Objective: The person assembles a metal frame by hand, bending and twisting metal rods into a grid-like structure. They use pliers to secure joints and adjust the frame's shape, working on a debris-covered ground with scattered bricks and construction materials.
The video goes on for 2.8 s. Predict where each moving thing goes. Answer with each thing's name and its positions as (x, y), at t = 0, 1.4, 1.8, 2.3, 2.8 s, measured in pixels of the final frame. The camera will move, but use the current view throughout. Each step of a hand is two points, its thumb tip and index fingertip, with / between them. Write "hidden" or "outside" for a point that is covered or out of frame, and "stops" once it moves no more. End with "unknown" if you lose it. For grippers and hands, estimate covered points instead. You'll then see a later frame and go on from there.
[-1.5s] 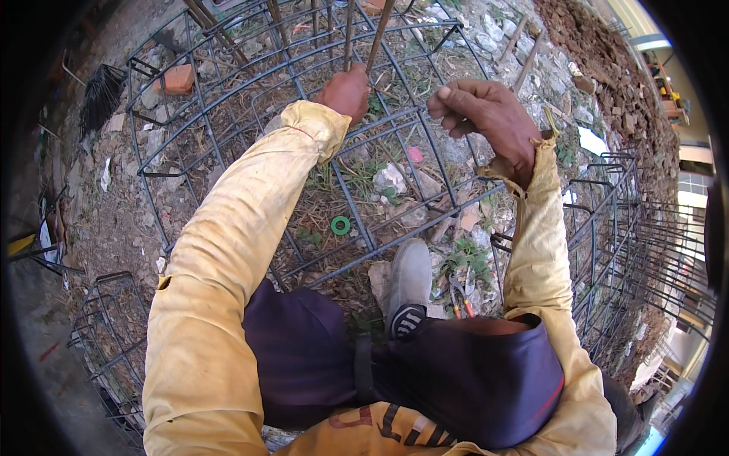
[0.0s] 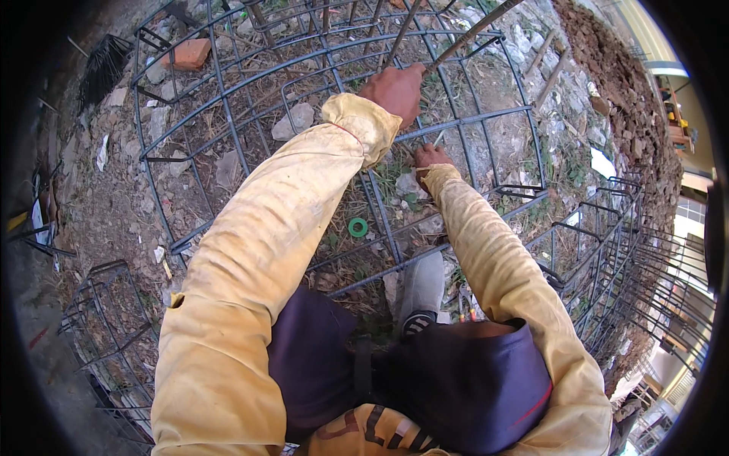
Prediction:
pliers with red and yellow handles: (466, 308) (471, 311) (491, 296) (535, 141) (479, 96)
left hand: (409, 93)/(411, 73) (406, 88)/(398, 76) (407, 92)/(396, 78) (394, 93)/(393, 72) (402, 97)/(397, 80)
right hand: (419, 165)/(418, 157) (462, 313)/(470, 307) (480, 297)/(483, 290) (523, 153)/(512, 137) (501, 124)/(472, 103)

